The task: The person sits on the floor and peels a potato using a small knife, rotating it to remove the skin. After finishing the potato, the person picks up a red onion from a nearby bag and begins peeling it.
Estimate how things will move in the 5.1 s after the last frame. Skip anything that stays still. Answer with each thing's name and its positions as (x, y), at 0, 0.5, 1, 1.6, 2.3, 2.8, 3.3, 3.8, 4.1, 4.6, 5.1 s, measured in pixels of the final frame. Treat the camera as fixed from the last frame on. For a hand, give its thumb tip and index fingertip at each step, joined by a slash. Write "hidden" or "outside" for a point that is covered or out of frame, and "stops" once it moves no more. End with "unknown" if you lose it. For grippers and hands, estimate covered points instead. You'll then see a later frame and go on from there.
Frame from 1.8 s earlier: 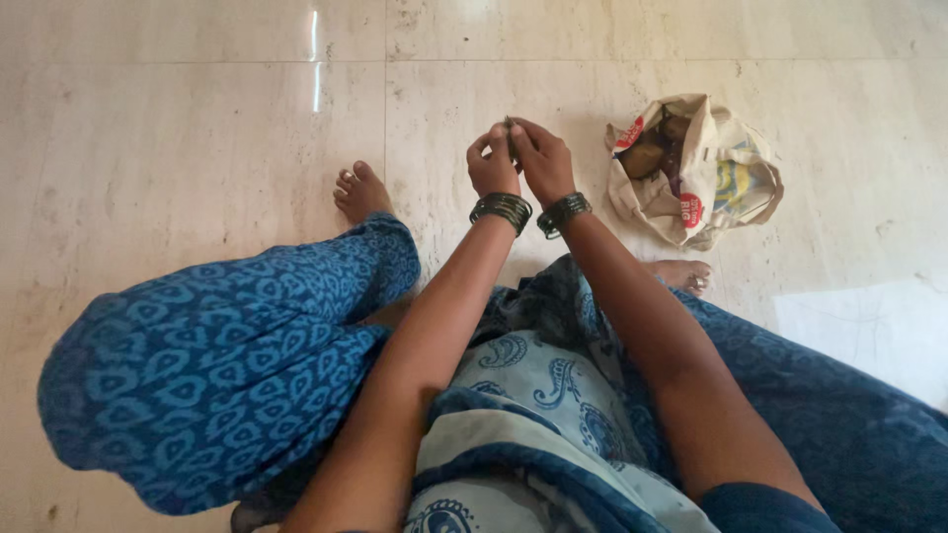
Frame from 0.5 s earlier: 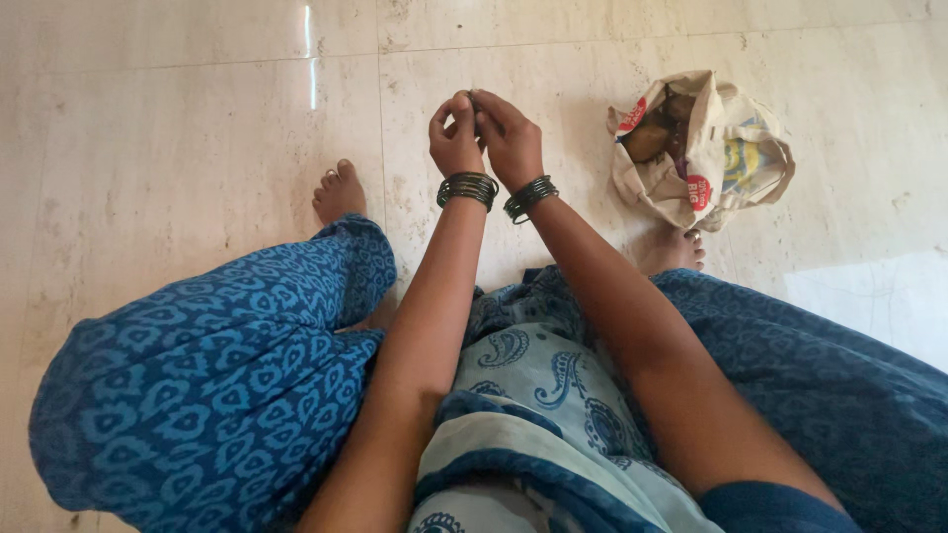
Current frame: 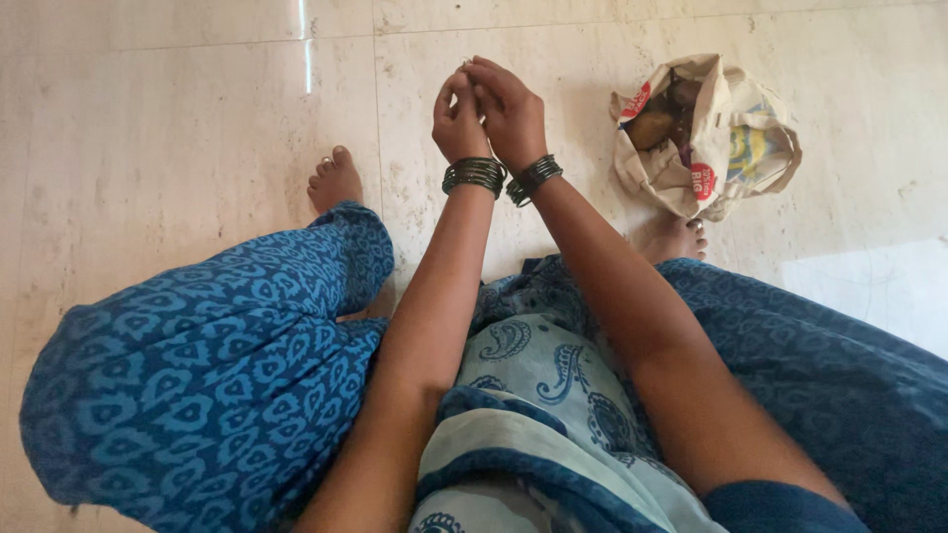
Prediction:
yellow-brown potato: (461, 80) (460, 77) (461, 72) (467, 83) (482, 77) (472, 80) (473, 87) (461, 89) (473, 77) (480, 72) (487, 80)
dark green scrub pad: (472, 77) (470, 73) (474, 75) (478, 80) (491, 70) (482, 76) (487, 94) (475, 98) (491, 83) (496, 71) (498, 76)
left hand: (460, 73)/(463, 69) (459, 71)/(460, 62) (460, 69)/(458, 66) (467, 76)/(469, 75) (484, 72)/(476, 75) (472, 82)/(471, 86) (468, 82)/(467, 80) (454, 82)/(457, 77) (467, 75)/(465, 74) (478, 73)/(472, 70) (485, 78)/(483, 76)
right hand: (484, 89)/(472, 70) (485, 91)/(473, 70) (485, 86)/(479, 62) (490, 86)/(478, 65) (500, 67)/(494, 55) (490, 77)/(483, 58) (498, 84)/(482, 64) (485, 93)/(468, 73) (500, 79)/(490, 60) (505, 67)/(494, 53) (506, 67)/(502, 53)

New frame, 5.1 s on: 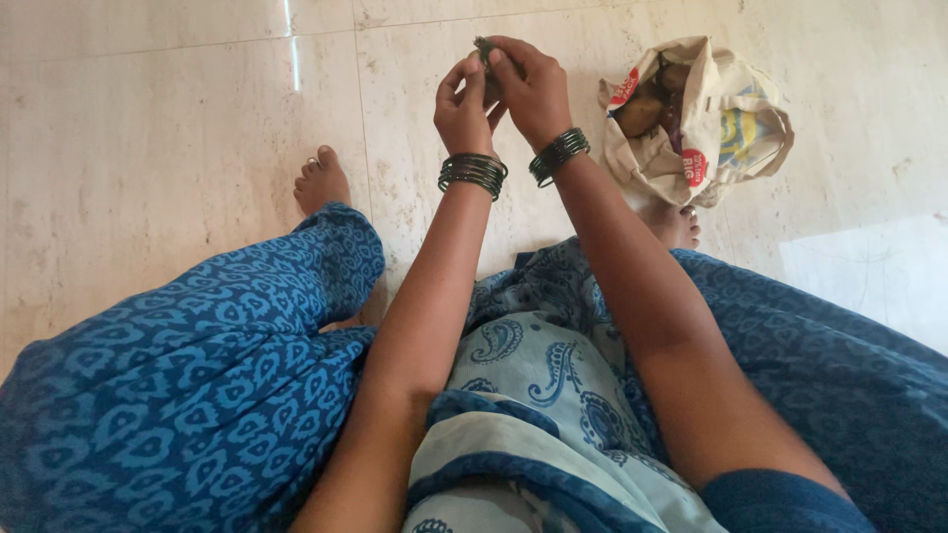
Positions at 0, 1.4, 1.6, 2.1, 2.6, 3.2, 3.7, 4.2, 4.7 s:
yellow-brown potato: (477, 68) (455, 76) (464, 73) (456, 74) (452, 70) (454, 72) (465, 65) (475, 70) (471, 74)
dark green scrub pad: (487, 64) (470, 84) (477, 70) (470, 81) (469, 81) (471, 81) (490, 76) stops
left hand: (475, 66)/(473, 64) (448, 77)/(452, 72) (466, 72)/(463, 84) (446, 70)/(460, 60) (445, 76)/(443, 63) (446, 79)/(439, 68) (455, 72)/(444, 65) (466, 70)/(458, 63) (468, 76)/(462, 64)
right hand: (495, 55)/(491, 39) (480, 81)/(470, 59) (486, 67)/(476, 48) (485, 77)/(474, 55) (486, 83)/(470, 61) (486, 85)/(478, 61) (498, 71)/(494, 60) (499, 59)/(490, 49) (496, 61)/(490, 47)

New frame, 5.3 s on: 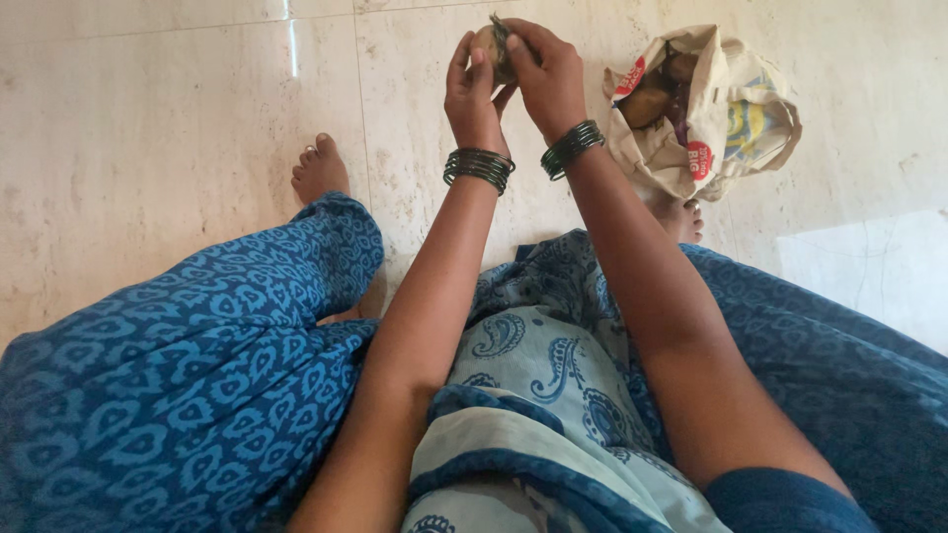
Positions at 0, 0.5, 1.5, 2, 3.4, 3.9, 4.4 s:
yellow-brown potato: (487, 50) (487, 54) (426, 67) (380, 76) (381, 30) (389, 33) (387, 34)
dark green scrub pad: (504, 47) (496, 48) (529, 4) (422, 81) (407, 28) stops
right hand: (511, 42)/(504, 24) (506, 47)/(498, 25) outside (422, 53)/(405, 43) (429, 46)/(423, 15) stops

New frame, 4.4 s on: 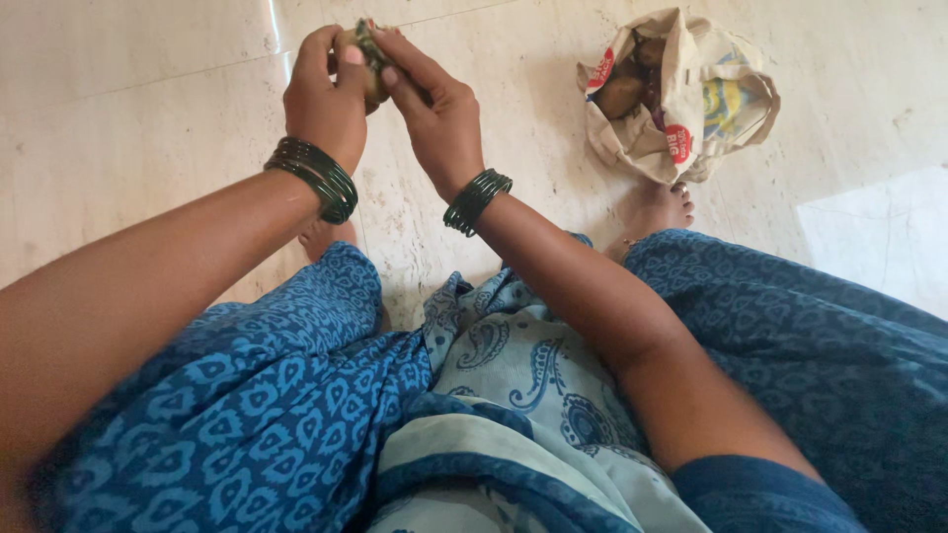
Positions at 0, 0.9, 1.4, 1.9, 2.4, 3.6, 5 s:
yellow-brown potato: (354, 64) (383, 83) (390, 80) (397, 80) (380, 60) (379, 45) (378, 52)
dark green scrub pad: (373, 53) (404, 72) (410, 73) (411, 68) (397, 60) (411, 72) (404, 68)
left hand: (357, 44)/(348, 28) (380, 80)/(368, 63) (401, 80)/(378, 60) (406, 91)/(383, 53) (390, 67)/(370, 34) (388, 61)/(354, 22) (388, 65)/(364, 34)
right hand: (387, 71)/(385, 36) (412, 69)/(397, 55) (419, 70)/(401, 56) (422, 70)/(408, 53) (412, 71)/(401, 38) (416, 67)/(407, 41) (415, 73)/(410, 41)

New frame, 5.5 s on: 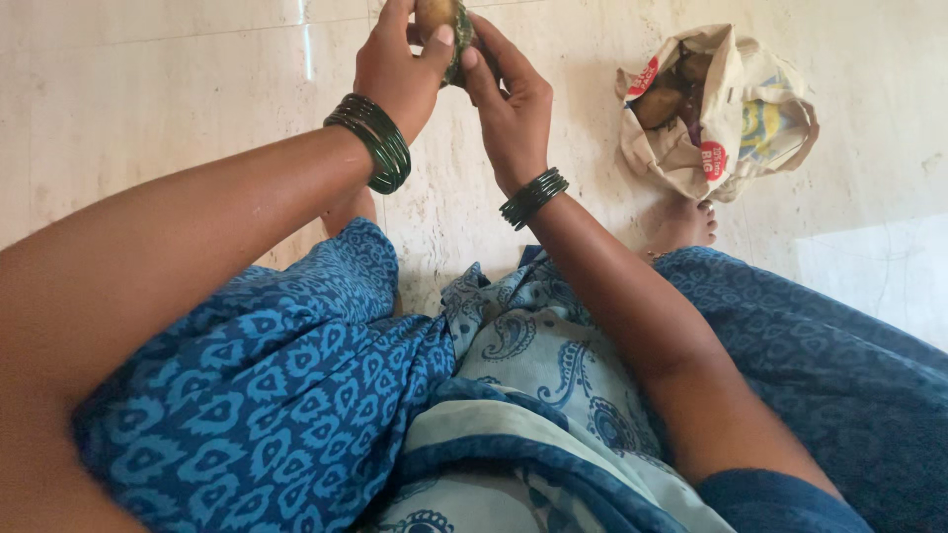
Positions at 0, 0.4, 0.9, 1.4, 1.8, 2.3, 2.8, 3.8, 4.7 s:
yellow-brown potato: (436, 21) (442, 31) (449, 48) (455, 61) (440, 30) (436, 21) (447, 29) (444, 33) (441, 39)
dark green scrub pad: (462, 41) (466, 46) (477, 72) (477, 52) (467, 52) (461, 45) (474, 77) (478, 64) (468, 79)
left hand: (447, 36)/outside (448, 52)/outside (460, 61)/(440, 15) (453, 64)/(442, 36) (451, 32)/(438, 18) (455, 29)/(435, 1) (463, 41)/(432, 5) (467, 41)/(434, 7) (450, 38)/(435, 12)
right hand: (467, 57)/(471, 20) (478, 54)/(472, 22) (484, 52)/(471, 27) (489, 42)/(476, 20) (480, 53)/(477, 25) (470, 56)/(471, 22) (479, 59)/(474, 31) (486, 50)/(483, 17) (474, 70)/(471, 40)

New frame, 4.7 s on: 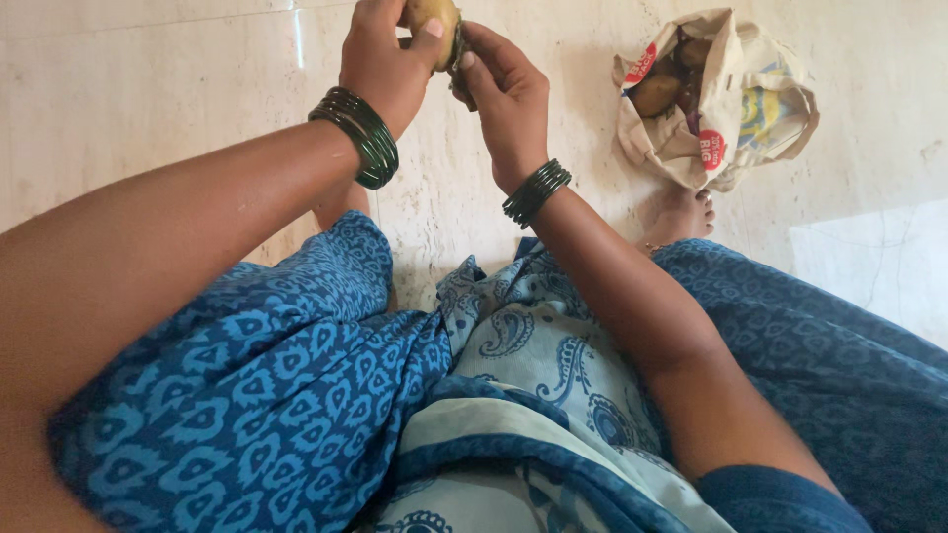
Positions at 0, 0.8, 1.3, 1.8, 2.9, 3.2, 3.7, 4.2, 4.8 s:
yellow-brown potato: (432, 25) (459, 46) (480, 25) (469, 26) (472, 59) (476, 91) (473, 88) (477, 81) (482, 84)
dark green scrub pad: (461, 68) (497, 85) hidden hidden (504, 60) (491, 71) (496, 76) (502, 61) (503, 69)
cream printed cloth bag of vegetables: (713, 101) (713, 101) (689, 103) (680, 75) (657, 41) stops
left hand: (442, 24)/outside (472, 39)/(451, 20) (495, 19)/(474, 18) (482, 19)/(461, 14) (488, 65)/(466, 45) (490, 99)/(463, 69) (492, 94)/(453, 64) (495, 94)/(465, 57) (500, 85)/(472, 51)
right hand: (466, 58)/(463, 27) (516, 81)/(511, 53) (765, 133)/(779, 126) (710, 124)/(737, 122) (532, 64)/(510, 38) (513, 81)/(499, 62) (511, 93)/(501, 75) (513, 84)/(511, 58) (518, 81)/(500, 70)

